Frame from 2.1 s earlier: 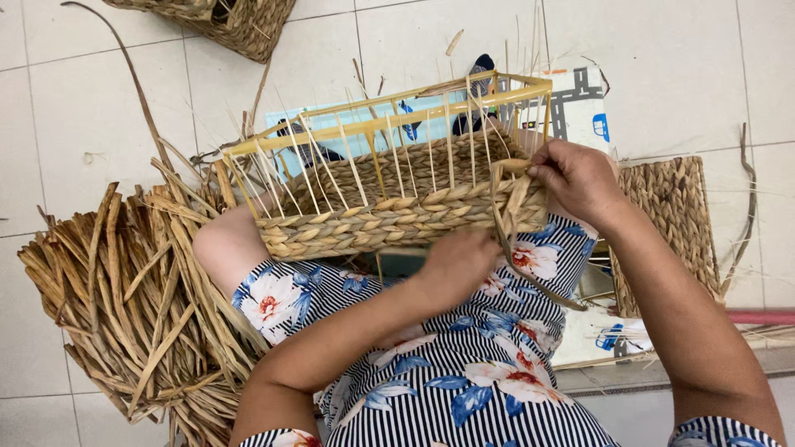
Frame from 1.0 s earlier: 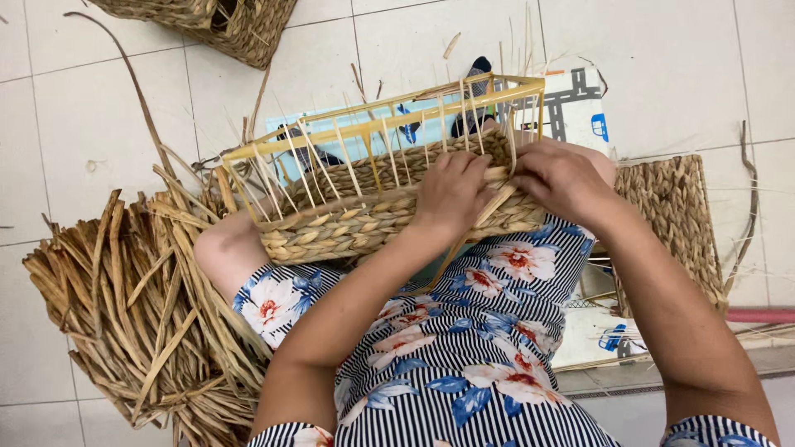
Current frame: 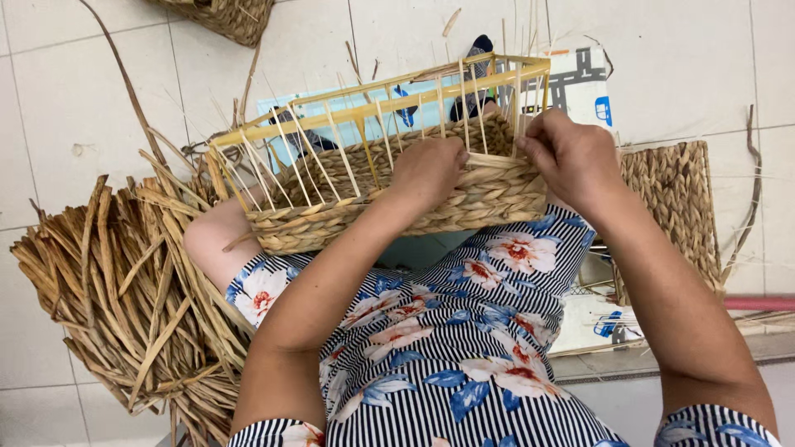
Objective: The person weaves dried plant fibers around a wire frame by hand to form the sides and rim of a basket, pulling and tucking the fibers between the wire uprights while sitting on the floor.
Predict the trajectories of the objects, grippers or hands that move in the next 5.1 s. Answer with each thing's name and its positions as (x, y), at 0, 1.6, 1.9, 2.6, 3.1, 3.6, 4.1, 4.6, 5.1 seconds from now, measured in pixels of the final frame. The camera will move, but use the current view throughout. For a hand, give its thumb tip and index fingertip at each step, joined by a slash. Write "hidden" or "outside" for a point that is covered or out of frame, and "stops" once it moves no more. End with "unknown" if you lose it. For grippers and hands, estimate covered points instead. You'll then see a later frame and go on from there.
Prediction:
dried fiber strand: (478, 160) (388, 167) (384, 200) (321, 192) (327, 195) (347, 207) (348, 209) (351, 179) (351, 176)
dried fiber strand: hidden (468, 200) (420, 230) (423, 163) (343, 167) (365, 145) hidden hidden hidden
left hand: (461, 160)/(451, 168) (417, 199)/(424, 191) (265, 237)/(266, 256) (413, 173)/(408, 175) (422, 169)/(416, 167) (472, 163)/(478, 174) (434, 175)/(437, 167) (425, 172)/(432, 157) (434, 183)/(434, 173)
right hand: (517, 152)/(528, 151) (497, 156)/(499, 155) (498, 154)/(501, 153) (494, 158)/(499, 157) (472, 172)/(477, 163) (487, 171)/(490, 166) (474, 170)/(476, 165) (476, 160)/(476, 156) (454, 170)/(459, 165)

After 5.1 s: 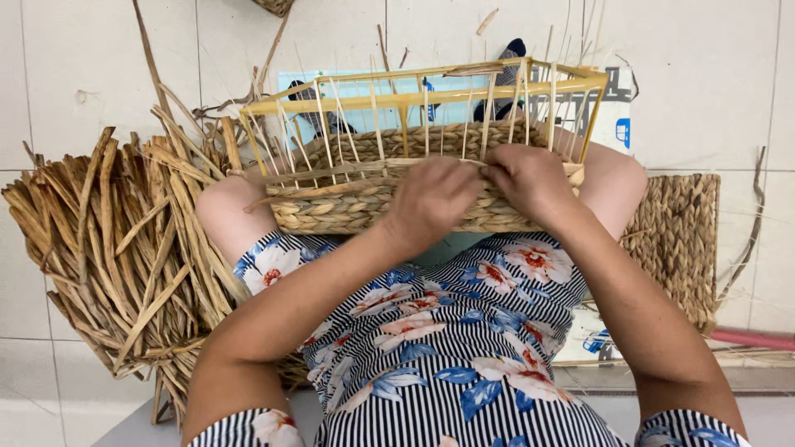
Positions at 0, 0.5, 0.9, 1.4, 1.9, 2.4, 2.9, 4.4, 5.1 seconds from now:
partly woven wire-frame basket: (422, 154) (419, 155) (419, 156) (438, 156) (436, 160) (452, 151) (457, 154) (435, 148) (434, 150)
dried fiber strand: (373, 165) (410, 132) (411, 167) (460, 217) (409, 254) (422, 248) (431, 247) (340, 231) (344, 225)
dried fiber strand: hidden (463, 228) (424, 188) (461, 197) (393, 227) (381, 218) (388, 222) hidden hidden
long wide dried fiber strand: hidden hidden hidden hidden hidden hidden hidden (313, 239) (319, 261)
left hand: (461, 182)/(463, 173) (477, 169)/(475, 168) (474, 189)/(477, 182) (421, 225)/(425, 216) (241, 308)/(257, 302) (213, 249)/(214, 249) (183, 244)/(188, 241) (488, 191)/(486, 169) (462, 188)/(463, 187)
right hand: (481, 172)/(486, 168) (500, 174)/(504, 168) (484, 169)/(486, 165) (495, 161)/(497, 158) (494, 164)/(500, 165) (515, 161)/(523, 163) (551, 156)/(561, 141) (500, 175)/(506, 166) (496, 188)/(494, 180)

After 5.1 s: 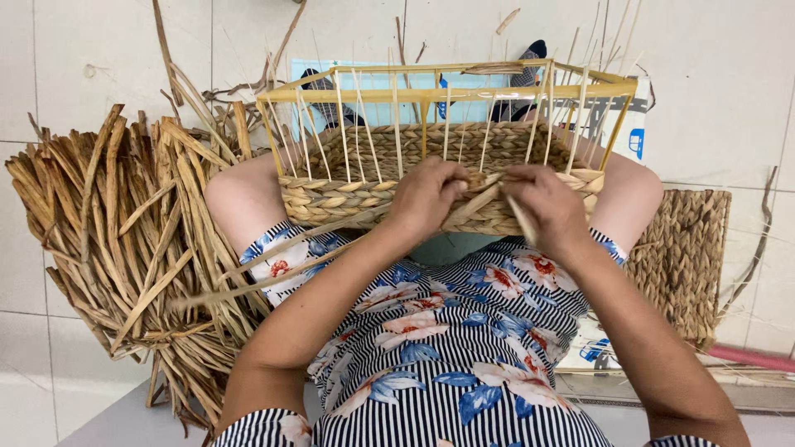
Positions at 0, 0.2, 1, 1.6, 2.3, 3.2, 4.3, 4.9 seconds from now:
dried fiber strand: (348, 222) (348, 208) (374, 167) (396, 132) (348, 221) (330, 181) (436, 209) (413, 257)
long wide dried fiber strand: (323, 258) (336, 244) (308, 233) (303, 245) (397, 259) (293, 189) (301, 109) (319, 181)
left hand: (471, 192)/(472, 191) (492, 193)/(490, 172) (459, 164)/(454, 159) (443, 154)/(440, 147) (466, 174)/(463, 157) (428, 173)/(422, 165) (467, 171)/(468, 163) (426, 170)/(434, 160)
right hand: (506, 194)/(504, 186) (501, 205)/(503, 193) (499, 159)/(505, 162) (481, 170)/(485, 167) (483, 175)/(483, 165) (486, 158)/(495, 157) (482, 180)/(488, 166) (471, 165)/(470, 161)

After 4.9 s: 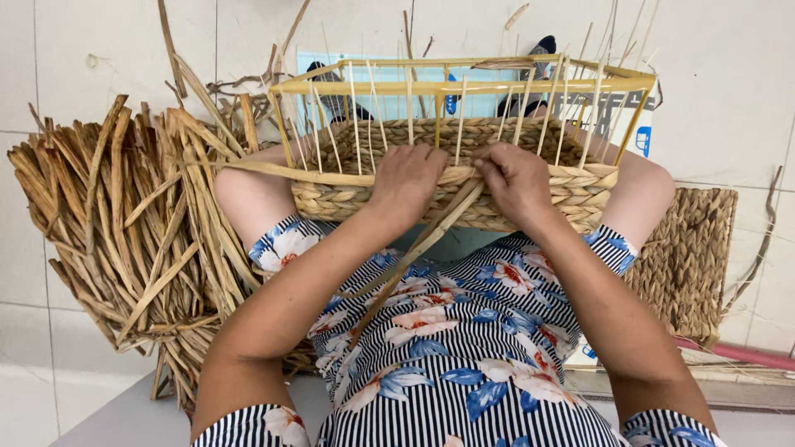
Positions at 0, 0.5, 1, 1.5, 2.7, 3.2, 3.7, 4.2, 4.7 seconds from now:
dried fiber strand: (416, 255) (342, 190) (341, 195) (379, 95) (336, 149) (376, 173) (414, 197) (380, 249) (391, 241)
long wide dried fiber strand: (323, 178) (305, 171) (312, 174) (347, 179) (319, 216) (299, 164) (311, 93) (361, 35) (517, 24)
left hand: (432, 168)/(440, 158) (427, 170)/(430, 166) (415, 166)/(422, 158) (444, 159)/(439, 161) (416, 188)/(416, 177) (413, 178)/(407, 169) (397, 221)/(400, 207) (434, 132)/(434, 106) (435, 127)/(440, 110)
right hand: (478, 163)/(477, 159) (477, 160)/(479, 161) (459, 178)/(462, 163) (469, 175)/(478, 169) (461, 157)/(457, 151) (439, 177)/(448, 157) (444, 162)/(458, 164) (448, 164)/(456, 147) (445, 154)/(441, 154)

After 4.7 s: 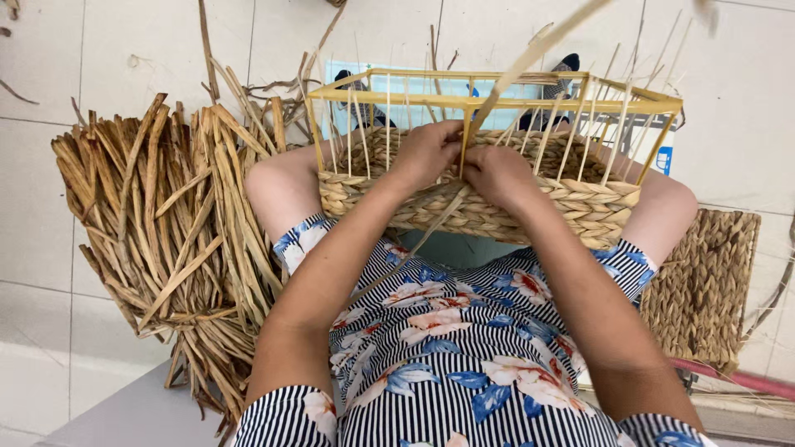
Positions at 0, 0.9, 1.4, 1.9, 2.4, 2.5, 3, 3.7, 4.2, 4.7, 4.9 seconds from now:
partly woven wire-frame basket: (484, 160) (492, 165) (497, 162) (503, 161) (511, 157) (511, 158) (504, 161) (501, 156) (496, 154) (501, 157) (502, 158)
dried fiber strand: (416, 246) (394, 272) (394, 272) (406, 241) (476, 225) (479, 225) (472, 182) (439, 130) (416, 152) (350, 209) (344, 214)
long wide dried fiber strand: (547, 43) (542, 99) (361, 191) (320, 200) (354, 218) (354, 216) (319, 232) (326, 237) (443, 196) (403, 269) (444, 196)
left hand: (459, 138)/(465, 122) (404, 212)/(402, 205) (305, 178)/(320, 173) (281, 201)/(308, 201) (491, 239)/(468, 219) (496, 235)/(474, 218) (435, 179)/(439, 175) (450, 191)/(460, 181) (480, 214)/(481, 216) (435, 208)/(430, 191) (421, 202)/(423, 189)
right hand: (467, 165)/(463, 165) (417, 207)/(420, 207) (432, 207)/(429, 200) (481, 158)/(488, 159) (495, 162)/(502, 157) (496, 162)/(503, 158) (496, 165)/(504, 162) (473, 178)/(480, 174) (467, 183)/(474, 173) (473, 169)/(466, 161) (472, 171)/(466, 165)

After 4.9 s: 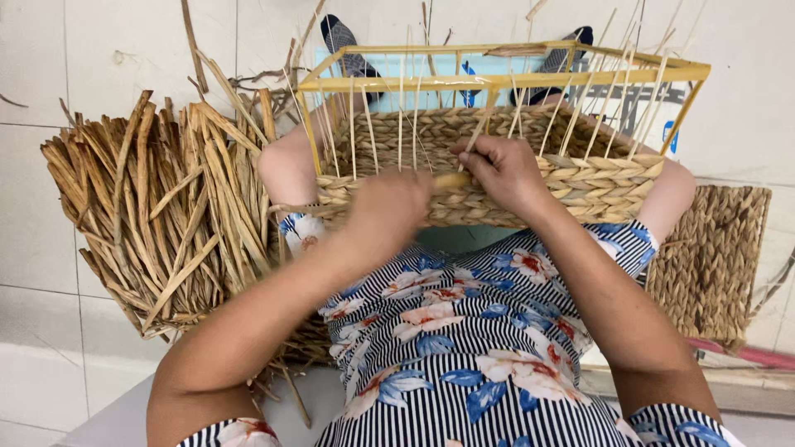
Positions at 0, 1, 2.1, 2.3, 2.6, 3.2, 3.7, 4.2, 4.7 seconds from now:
dried fiber strand: (323, 209) (324, 216) hidden hidden (420, 167) (394, 124) (363, 155) (310, 214) hidden
long wide dried fiber strand: (435, 184) (331, 153) (336, 200) (335, 201) (305, 205) (310, 200) (350, 230) (406, 198) (282, 176)
left hand: (411, 190)/(412, 178) (444, 163)/(438, 167) (420, 207)/(423, 183) (413, 196)/(414, 183) (388, 173)/(398, 165) (392, 170)/(397, 154) (419, 184)/(439, 192) (385, 178)/(388, 166) (380, 164)/(370, 164)
right hand: (463, 156)/(456, 149) (454, 180)/(460, 164) (446, 155)/(444, 154) (445, 154)/(444, 153) (447, 157)/(450, 152) (429, 167)/(435, 164) (428, 164)/(430, 157) (426, 160)/(430, 157) (425, 156)/(429, 149)

